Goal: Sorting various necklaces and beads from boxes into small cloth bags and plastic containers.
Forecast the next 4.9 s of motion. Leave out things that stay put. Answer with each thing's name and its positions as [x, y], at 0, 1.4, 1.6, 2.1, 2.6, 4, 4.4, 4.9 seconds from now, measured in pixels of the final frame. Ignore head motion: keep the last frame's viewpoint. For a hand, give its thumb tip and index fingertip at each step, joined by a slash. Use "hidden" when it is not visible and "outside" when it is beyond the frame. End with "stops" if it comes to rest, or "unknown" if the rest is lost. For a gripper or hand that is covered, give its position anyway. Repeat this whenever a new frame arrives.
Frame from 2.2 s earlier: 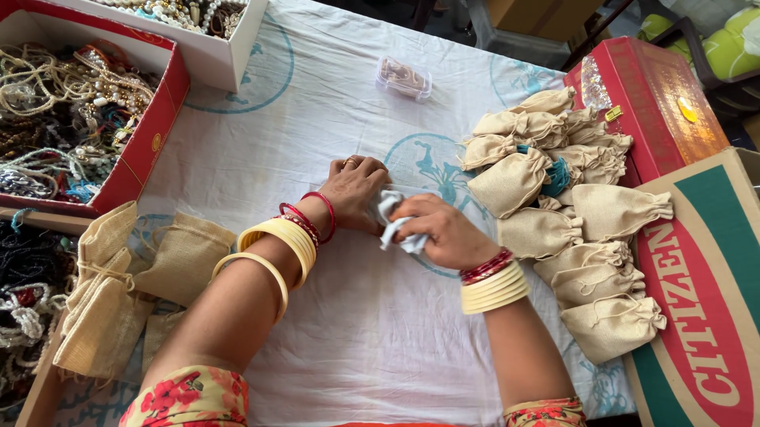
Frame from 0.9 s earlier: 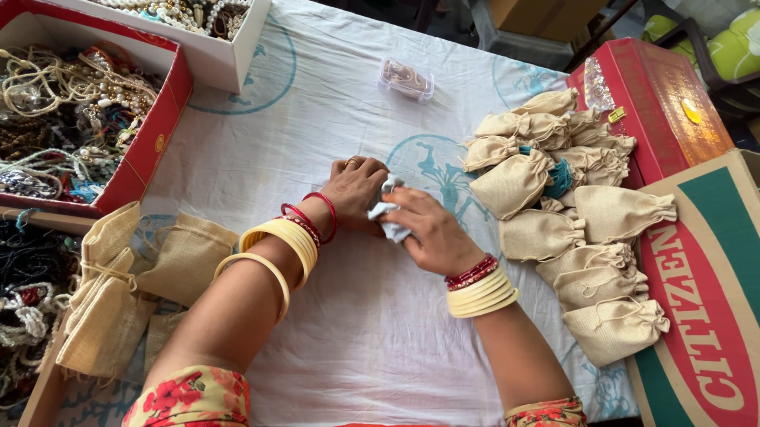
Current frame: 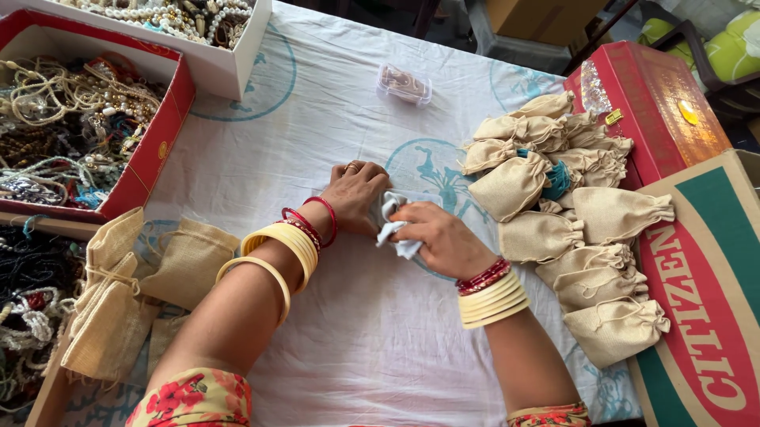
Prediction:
light blue wiping cloth: [398, 225] [450, 175] [422, 173] [413, 197] [401, 216] [422, 197] [430, 199] [447, 188]
clear hinged plastic container: [378, 209] [409, 192] [401, 195] [399, 195] [403, 194] [404, 192] [406, 195] [411, 200]
left hand: [381, 240]/[387, 186] [419, 225]/[390, 159] [410, 230]/[389, 180] [403, 236]/[388, 185] [398, 225]/[390, 185] [395, 223]/[393, 185] [403, 230]/[393, 186] [404, 242]/[407, 177]
right hand: [410, 242]/[392, 235] [442, 196]/[444, 174] [418, 200]/[413, 178] [411, 209]/[404, 195] [412, 222]/[400, 209] [432, 214]/[418, 195] [434, 211]/[424, 196] [444, 197]/[446, 182]

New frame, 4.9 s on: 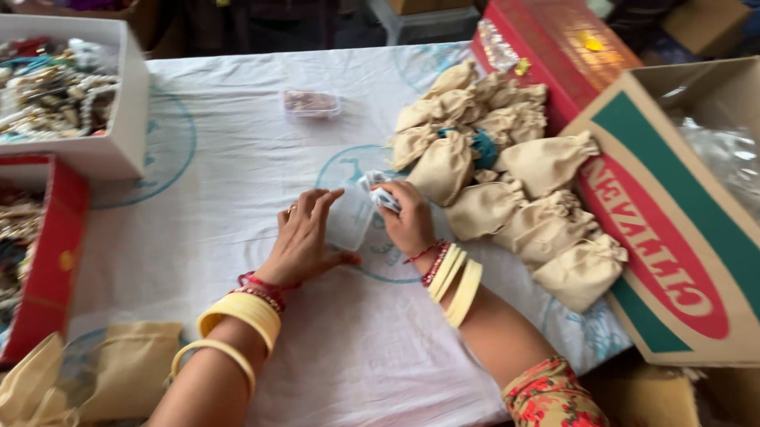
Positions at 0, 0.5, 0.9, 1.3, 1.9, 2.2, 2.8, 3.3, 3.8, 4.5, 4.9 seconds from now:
light blue wiping cloth: [381, 192] [357, 229] [388, 186] [366, 199] [381, 201] [365, 209] [340, 226] [327, 256] [383, 212] [397, 211] [397, 211]
clear hinged plastic container: [349, 217] [321, 206] [329, 201] [349, 222] [355, 213] [344, 214] [335, 219] [336, 221] [350, 217] [346, 209] [346, 211]
left hand: [356, 259]/[338, 196] [316, 232]/[311, 196] [333, 232]/[315, 199] [346, 265]/[342, 217] [326, 227]/[351, 203] [345, 240]/[328, 185] [340, 233]/[334, 203] [341, 229]/[336, 208] [323, 251]/[337, 212] [340, 220]/[331, 206] [341, 219]/[324, 199]
right hand: [381, 202]/[377, 187] [339, 244]/[338, 232] [386, 195]/[387, 187] [367, 203]/[368, 184] [388, 196]/[387, 184] [376, 214]/[372, 198] [357, 230]/[348, 224] [342, 246]/[338, 240] [368, 215]/[381, 193] [364, 210]/[360, 198] [364, 212]/[372, 201]

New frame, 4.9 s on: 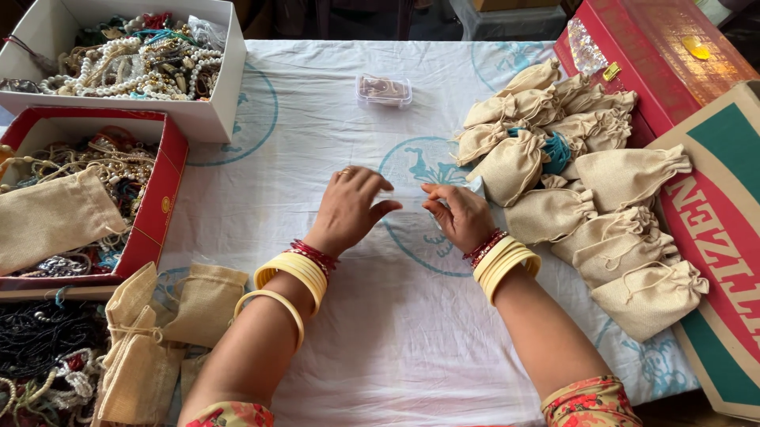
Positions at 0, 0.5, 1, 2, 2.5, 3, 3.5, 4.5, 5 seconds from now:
clear hinged plastic container: [406, 199] [411, 205] [408, 214] [395, 208] [405, 208] [411, 215] [418, 209] [412, 211] [412, 215]
filled beige drawstring pouch: [509, 167] [509, 167] [509, 167] [505, 166] [417, 203] [417, 213] [419, 203] [411, 206] [410, 214]
left hand: [400, 206]/[387, 186] [396, 240]/[390, 174] [396, 231]/[387, 202] [398, 217]/[385, 211] [417, 221]/[396, 169] [409, 232]/[404, 201] [410, 220]/[403, 179] [407, 227]/[407, 180] [407, 221]/[408, 201]
right hand: [423, 203]/[432, 193] [445, 180]/[454, 179] [434, 186]/[446, 153] [508, 167]/[541, 142] [425, 209]/[434, 203] [420, 224]/[429, 189] [420, 206]/[435, 176] [428, 215]/[431, 205] [426, 223]/[419, 209]

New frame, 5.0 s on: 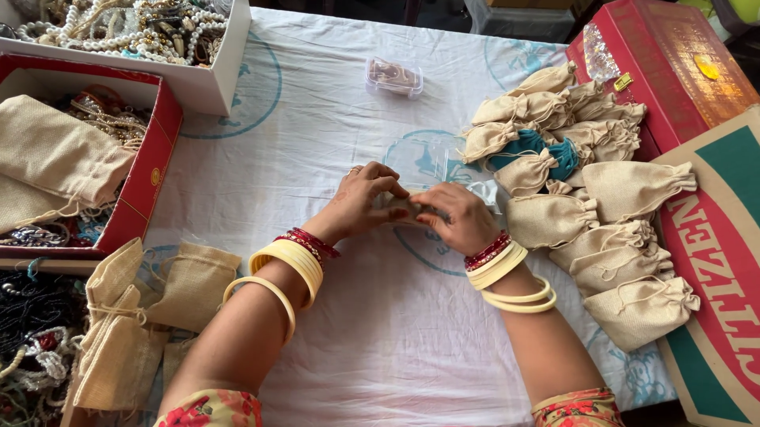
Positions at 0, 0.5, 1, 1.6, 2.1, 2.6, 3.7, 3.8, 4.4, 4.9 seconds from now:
light blue wiping cloth: [483, 196] [483, 196] [483, 196] [483, 196] [483, 196] [485, 220] [511, 229] stops
left hand: [402, 215]/[404, 194] [394, 215]/[393, 198] [396, 218]/[381, 150] [395, 217]/[394, 177] [393, 215]/[392, 179] [395, 215]/[390, 179] [406, 207]/[387, 166] [409, 205]/[387, 166] [399, 210]/[393, 172] [395, 213]/[393, 175]
right hand: [421, 219]/[416, 204] [418, 221]/[414, 208] [423, 210]/[452, 163] [429, 218]/[438, 182] [446, 216]/[443, 190] [464, 231]/[464, 224] [427, 194]/[427, 180] [418, 198]/[419, 176] [424, 207]/[427, 197] [425, 205]/[425, 191]

